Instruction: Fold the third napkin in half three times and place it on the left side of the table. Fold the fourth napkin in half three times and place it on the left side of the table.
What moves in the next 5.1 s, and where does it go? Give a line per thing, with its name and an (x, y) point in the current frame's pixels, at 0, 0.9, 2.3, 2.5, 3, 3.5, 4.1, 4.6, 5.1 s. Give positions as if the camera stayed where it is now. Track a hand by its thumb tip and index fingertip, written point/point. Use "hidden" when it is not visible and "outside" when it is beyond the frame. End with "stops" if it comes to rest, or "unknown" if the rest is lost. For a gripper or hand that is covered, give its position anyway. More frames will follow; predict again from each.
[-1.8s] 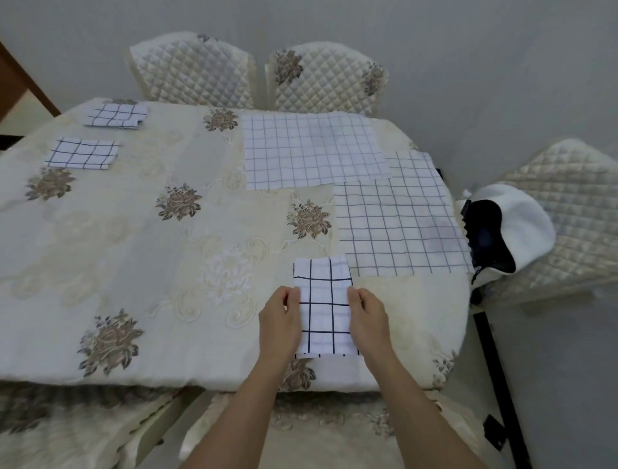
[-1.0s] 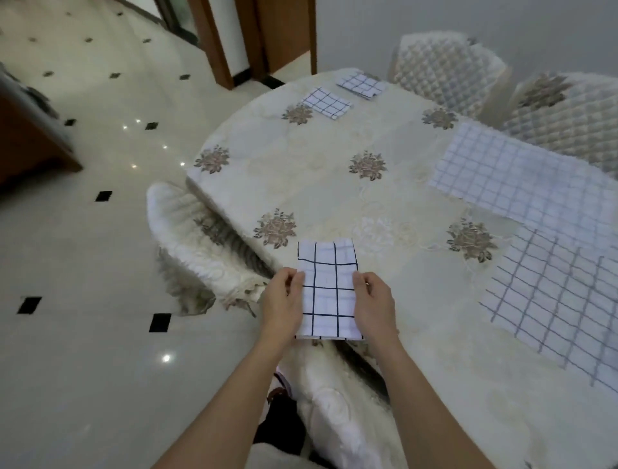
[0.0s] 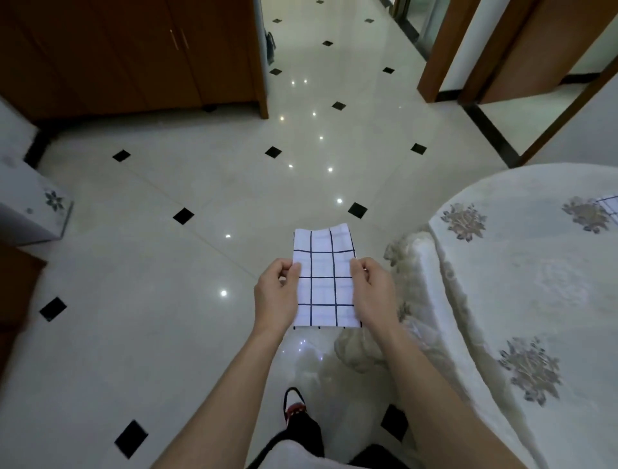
folded white napkin with black grid: (324, 277) (339, 90) (529, 51) (575, 73) (614, 134) outside stops
left hand: (294, 267)/(300, 274) (320, 102)/(322, 106) (522, 73)/(518, 77) (568, 96)/(563, 99) (602, 168)/(595, 170) (607, 217)/(602, 213) (617, 220)/(617, 224) outside outside
right hand: (356, 263)/(351, 278) (358, 110)/(353, 120) (531, 95)/(518, 94) (568, 123)/(552, 121) (581, 187)/(571, 181) (570, 225)/(559, 216) (567, 224)/(561, 228) outside outside

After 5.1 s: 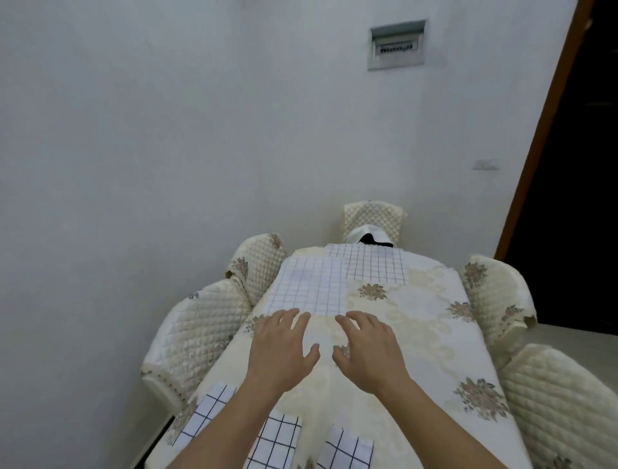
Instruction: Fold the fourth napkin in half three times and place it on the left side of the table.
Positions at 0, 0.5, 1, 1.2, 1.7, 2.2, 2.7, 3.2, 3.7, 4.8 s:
left hand: (316, 347)/(303, 323) (251, 383)/(236, 355) outside outside outside (30, 332)/(32, 313) (130, 264)/(134, 253) (178, 243)/(181, 237) (223, 226)/(228, 221) (287, 255)/(299, 256)
right hand: (335, 345)/(338, 316) (271, 370)/(270, 337) outside/(70, 448) outside/(9, 457) outside (74, 320)/(84, 300) (155, 266)/(164, 256) (187, 245)/(196, 238) (228, 229)/(236, 223) (289, 270)/(300, 273)

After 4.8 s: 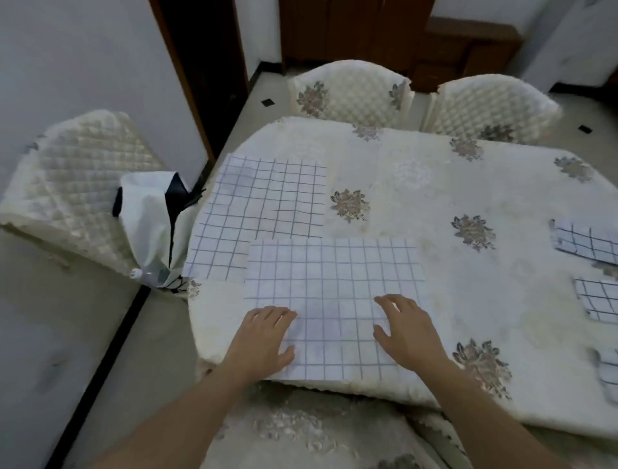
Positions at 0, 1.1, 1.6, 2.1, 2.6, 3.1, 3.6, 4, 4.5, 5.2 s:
white grid-patterned napkin: (334, 305) (339, 310) (332, 327) (325, 318) (326, 306) (333, 308) stops
left hand: (294, 350)/(293, 319) (273, 364)/(282, 356) (260, 379)/(274, 369) (260, 302)/(267, 294) (262, 274)/(261, 261) (291, 316)/(289, 289) (295, 314)/(294, 284) (333, 317)/(332, 289) (287, 298)/(283, 271) (280, 301)/(274, 273)
right hand: (375, 328)/(377, 301) (396, 389)/(384, 365) (396, 415)/(385, 396) (395, 315)/(386, 308) (376, 280)/(375, 264) (369, 313)/(382, 288) (377, 316)/(393, 293) (336, 310)/(348, 285) (379, 314)/(396, 290) (385, 309)/(399, 285)

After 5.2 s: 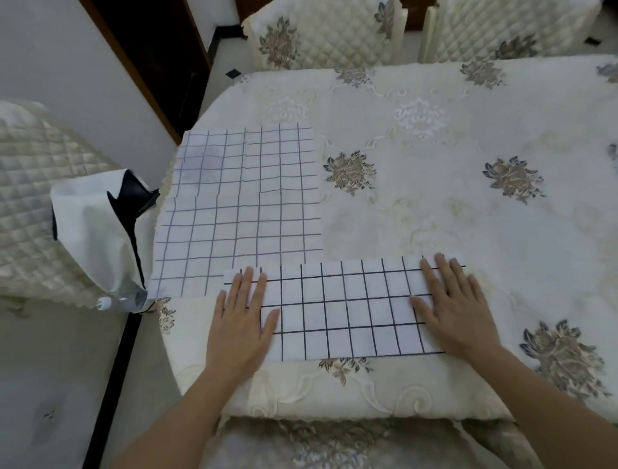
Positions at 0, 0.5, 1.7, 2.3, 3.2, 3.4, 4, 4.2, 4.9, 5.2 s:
white grid-patterned napkin: (348, 308) (348, 308) (371, 319) (407, 306) (359, 317) (355, 310) (351, 312) (350, 313) (345, 314) (351, 316)
left hand: (274, 312)/(260, 275) (388, 293)/(395, 259) (482, 296)/(495, 295) (532, 249)/(531, 250) (304, 321)/(314, 317) (297, 323)/(303, 318) (288, 329)/(293, 322) (310, 325)/(324, 311) (336, 356)/(353, 315) (337, 356)/(355, 315)
right hand: (418, 297)/(430, 260) (507, 317)/(522, 293) (495, 304)/(500, 311) (562, 278)/(549, 289) (327, 367)/(328, 352) (317, 371)/(319, 360) (297, 376)/(302, 375) (300, 374)/(302, 373) (386, 351)/(409, 341) (416, 341)/(445, 319)

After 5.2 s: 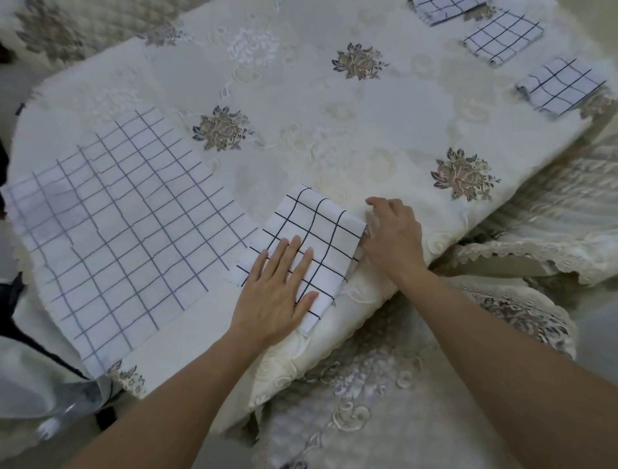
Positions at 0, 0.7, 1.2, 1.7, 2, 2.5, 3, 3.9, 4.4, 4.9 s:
left hand: (313, 290)/(305, 249) (312, 291)/(306, 251) (313, 289)/(305, 249) (316, 249)/(312, 214) (322, 229)/(329, 198) (310, 249)/(297, 211) (316, 298)/(275, 248) (320, 251)/(309, 213) (330, 209)/(335, 200) (337, 205)/(342, 195)
right hand: (361, 234)/(371, 203) (364, 231)/(379, 193) (305, 238)/(323, 206) (350, 221)/(361, 196) (328, 230)/(351, 200) (313, 234)/(332, 203) (311, 243)/(331, 201) (350, 214)/(362, 183) (356, 221)/(365, 212) (355, 214)/(366, 210)

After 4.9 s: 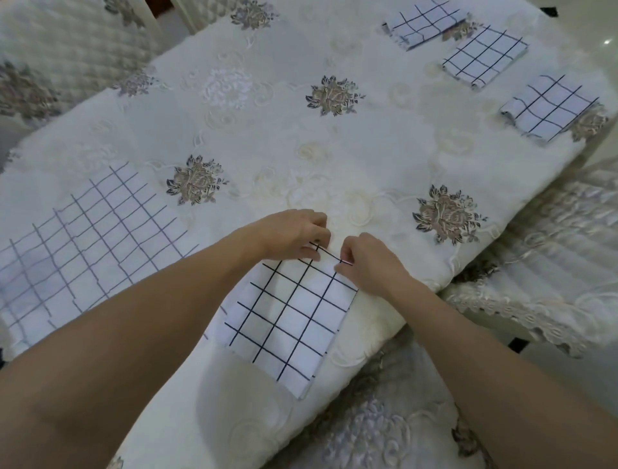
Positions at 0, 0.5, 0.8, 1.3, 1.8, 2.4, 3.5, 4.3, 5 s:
white grid-patterned napkin: (287, 314) (325, 272) (317, 291) stops
left hand: (316, 257)/(321, 246) (329, 221)/(330, 211) (316, 247)/(319, 243) (299, 299)/(306, 293) (296, 322)/(293, 314) (295, 320)/(293, 319) (323, 304)/(328, 260) (316, 297)/(317, 257) (300, 298)/(292, 254)
right hand: (335, 266)/(346, 262) (362, 245)/(362, 210) (355, 261)/(346, 247) (340, 326)/(331, 300) (340, 337)/(330, 326) (335, 338)/(327, 333) (298, 299)/(329, 260) (320, 320)/(360, 279) (313, 320)/(343, 273)

